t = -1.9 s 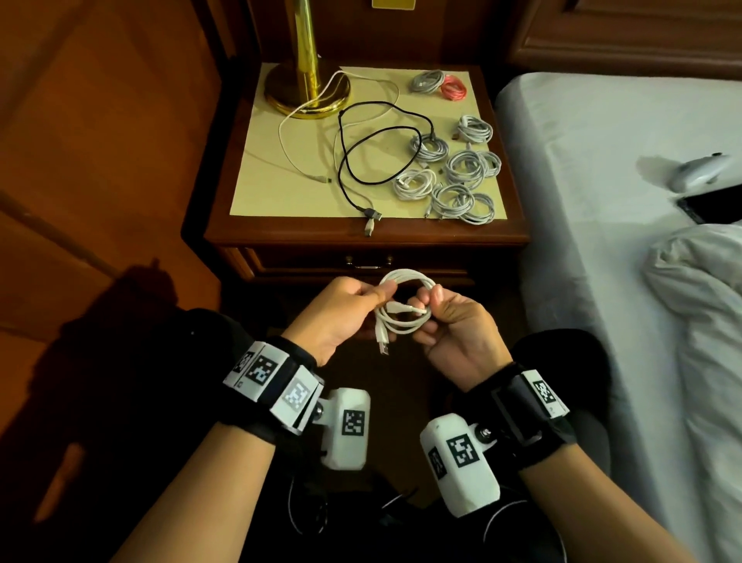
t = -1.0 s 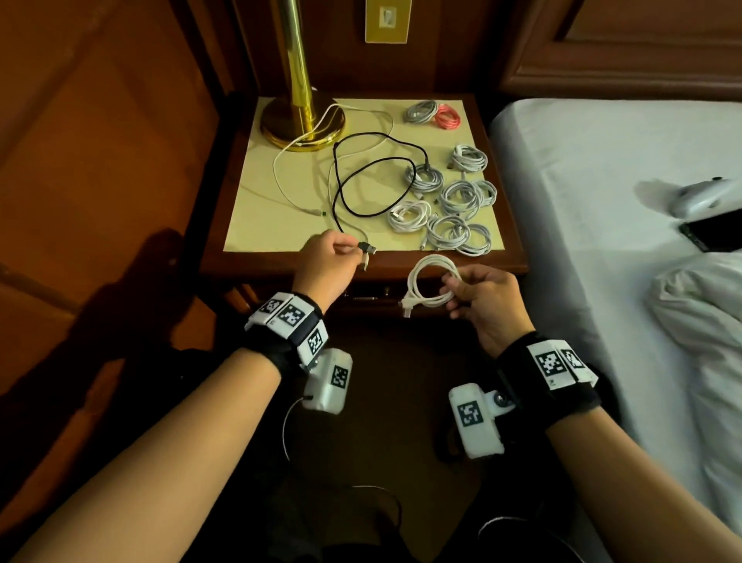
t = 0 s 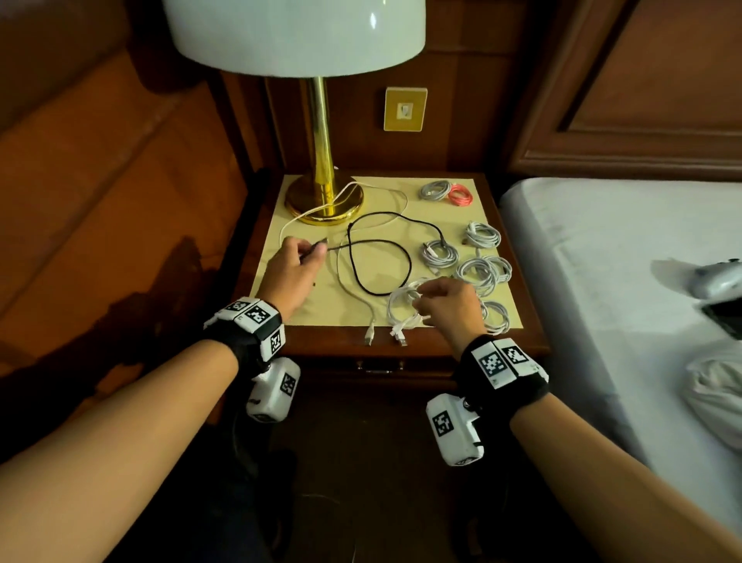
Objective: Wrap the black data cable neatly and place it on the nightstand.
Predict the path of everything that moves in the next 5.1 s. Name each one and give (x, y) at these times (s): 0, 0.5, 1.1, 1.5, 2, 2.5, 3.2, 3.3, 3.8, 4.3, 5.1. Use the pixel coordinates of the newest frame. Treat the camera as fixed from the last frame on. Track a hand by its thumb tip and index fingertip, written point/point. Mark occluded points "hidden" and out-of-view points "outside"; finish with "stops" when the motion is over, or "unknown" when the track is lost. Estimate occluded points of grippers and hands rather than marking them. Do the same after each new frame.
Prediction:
black data cable: (380, 250) (326, 258) (338, 148) (387, 38) (396, 231) (347, 419) (407, 480) (405, 479) (360, 461) (400, 514) (334, 408)
left hand: (324, 243)/(313, 249) (291, 114)/(328, 100) outside (179, 154)/(172, 110) (244, 254)/(273, 275) (270, 369)/(300, 379) (359, 442)/(371, 497) (344, 431)/(358, 482) (289, 394)/(305, 451) (394, 453)/(402, 521) (265, 387)/(284, 420)
right hand: (413, 304)/(415, 296) (321, 262)/(360, 187) (367, 194)/(352, 209) outside (391, 267)/(403, 328) (406, 470)/(404, 500) (474, 430)/(462, 466) (462, 444)/(457, 472) (399, 507)/(403, 530) (412, 478)/(431, 502) (429, 479)/(440, 497)

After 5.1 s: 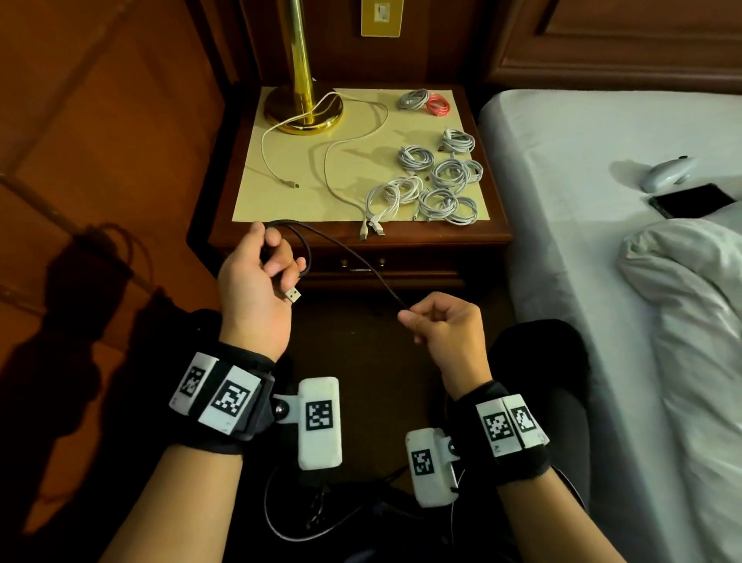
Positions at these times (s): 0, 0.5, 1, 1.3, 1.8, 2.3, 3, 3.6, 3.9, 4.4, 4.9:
black data cable: (319, 241) (365, 308) (305, 251) (322, 260) (378, 303) (363, 293) (382, 292) (379, 285) (379, 292) (355, 265) (387, 284)
left hand: (260, 227)/(278, 245) (353, 269)/(370, 300) (266, 229)/(276, 250) (290, 234)/(311, 251) (365, 278)/(380, 307) (348, 258)/(337, 289) (363, 261)/(377, 271) (355, 251)/(359, 288) (368, 273)/(371, 299) (333, 250)/(340, 273) (369, 278)/(383, 300)
right hand: (400, 312)/(408, 321) (378, 290)/(388, 298) (416, 297)/(409, 308) (381, 320)/(380, 335) (385, 275)/(399, 286) (393, 292)/(389, 285) (394, 294)/(385, 296) (379, 313)/(380, 305) (405, 298)/(398, 305) (404, 275)/(398, 299) (405, 281)/(399, 293)

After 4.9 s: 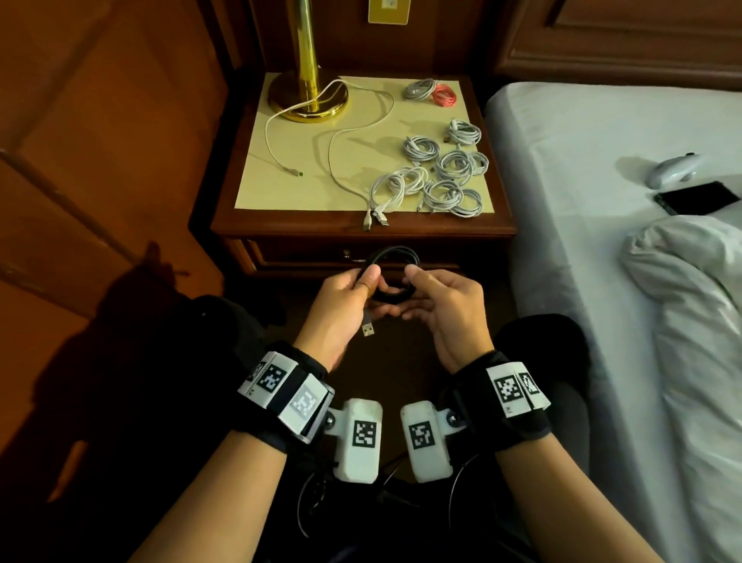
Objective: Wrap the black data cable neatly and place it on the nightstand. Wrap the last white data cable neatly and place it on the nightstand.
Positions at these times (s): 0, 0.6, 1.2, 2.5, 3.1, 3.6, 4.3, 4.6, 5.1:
black data cable: (392, 273) (388, 289) (389, 288) (392, 284) (404, 186) (388, 135) (377, 139) (376, 158) (376, 158)
off-white data cable: (332, 114) (332, 114) (332, 114) (332, 114) (332, 114) (328, 109) (322, 116) (252, 55) (195, 151)
left hand: (374, 267)/(387, 288) (368, 271)/(386, 278) (366, 266)/(387, 283) (374, 276)/(394, 279) (328, 192)/(327, 186) (306, 165)/(270, 174) (255, 179)/(253, 196) (202, 110)/(210, 137) (108, 236)/(124, 255)
right hand: (410, 271)/(404, 282) (396, 291)/(390, 308) (399, 287)/(398, 299) (410, 259)/(403, 283) (421, 175)/(409, 186) (401, 132)/(393, 130) (395, 140)/(387, 142) (308, 122)/(318, 80) (247, 156)/(249, 160)

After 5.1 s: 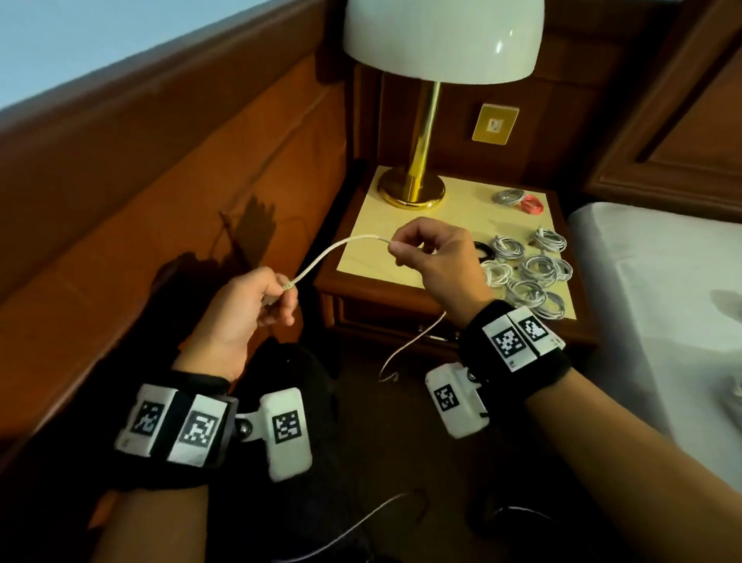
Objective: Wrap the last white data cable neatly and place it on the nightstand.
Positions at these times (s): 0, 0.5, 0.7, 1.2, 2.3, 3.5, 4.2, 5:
off-white data cable: (359, 238) (355, 302) (379, 316) (434, 295) (452, 341) (459, 398) (439, 348) (469, 396)
left hand: (285, 289)/(290, 306) (348, 317)/(353, 329) (360, 309)/(361, 340) (378, 270)/(385, 294) (436, 323)/(419, 333) (463, 357)/(453, 377) (422, 321)/(418, 337) (465, 352)/(471, 380)
right hand: (390, 245)/(392, 249) (371, 304)/(374, 307) (391, 320)/(398, 327) (482, 356)/(484, 363) (506, 382)/(504, 384) (467, 364)/(468, 406) (478, 376)/(471, 395) (472, 360)/(495, 369)

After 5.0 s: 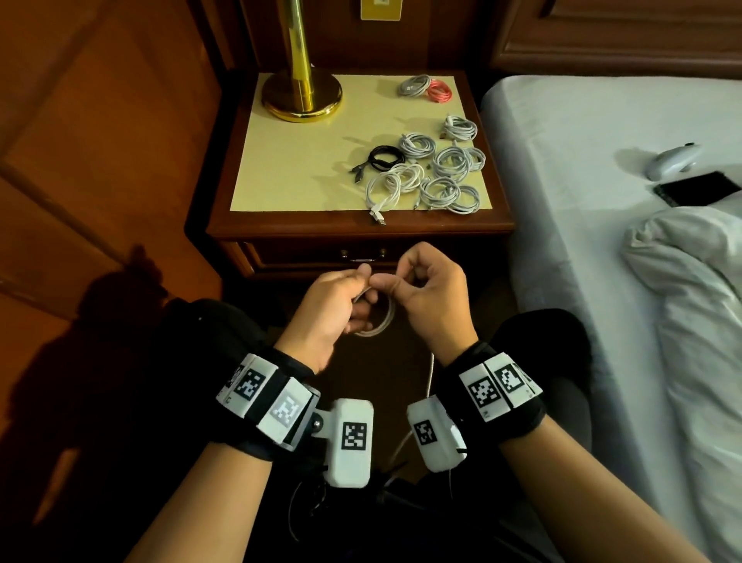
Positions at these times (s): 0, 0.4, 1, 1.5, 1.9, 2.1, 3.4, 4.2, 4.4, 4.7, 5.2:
off-white data cable: (372, 311) (337, 256) (372, 288) (352, 267) (356, 272) (358, 275) (381, 302) (378, 296) (377, 283) (383, 274) (393, 272)
left hand: (365, 266)/(374, 294) (316, 230)/(318, 248) (360, 254)/(372, 289) (338, 239)/(341, 261) (334, 244)/(325, 270) (338, 248)/(330, 273) (372, 284)/(375, 296) (367, 280)/(363, 281) (363, 267)/(363, 276) (372, 266)/(379, 284) (378, 267)/(387, 281)
right hand: (373, 273)/(398, 277) (411, 284)/(405, 297) (369, 274)/(379, 276) (399, 270)/(386, 281) (377, 284)/(369, 279) (380, 288)/(371, 288) (390, 307)/(391, 313) (425, 280)/(437, 311) (416, 285)/(416, 319) (402, 298)/(386, 309) (403, 279)/(388, 282)

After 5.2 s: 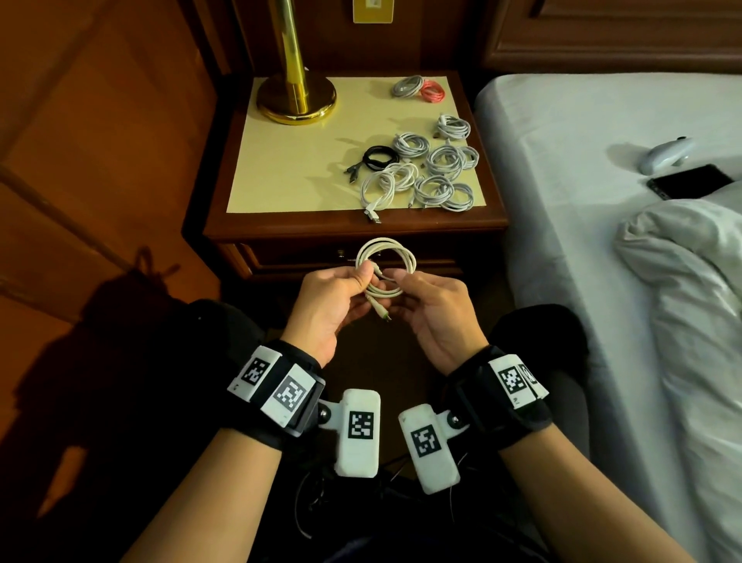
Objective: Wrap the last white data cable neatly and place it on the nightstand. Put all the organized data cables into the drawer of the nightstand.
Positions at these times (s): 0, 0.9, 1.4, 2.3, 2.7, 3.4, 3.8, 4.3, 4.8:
off-white data cable: (386, 268) (391, 269) (378, 269) (380, 278) (381, 267) (381, 207) (367, 163) (335, 159) (335, 159)
left hand: (371, 263)/(380, 277) (372, 254)/(360, 253) (358, 261)/(365, 234) (385, 280)/(388, 269) (372, 269)/(381, 275) (340, 167)/(342, 179) (307, 191)/(293, 171) (303, 192)/(289, 174) (300, 195)/(287, 179)
right hand: (396, 274)/(382, 278) (400, 284)/(390, 287) (396, 270)/(389, 281) (392, 260)/(387, 288) (398, 256)/(394, 283) (390, 197)/(386, 212) (373, 153)/(372, 162) (349, 152)/(343, 161) (352, 281)/(356, 256)

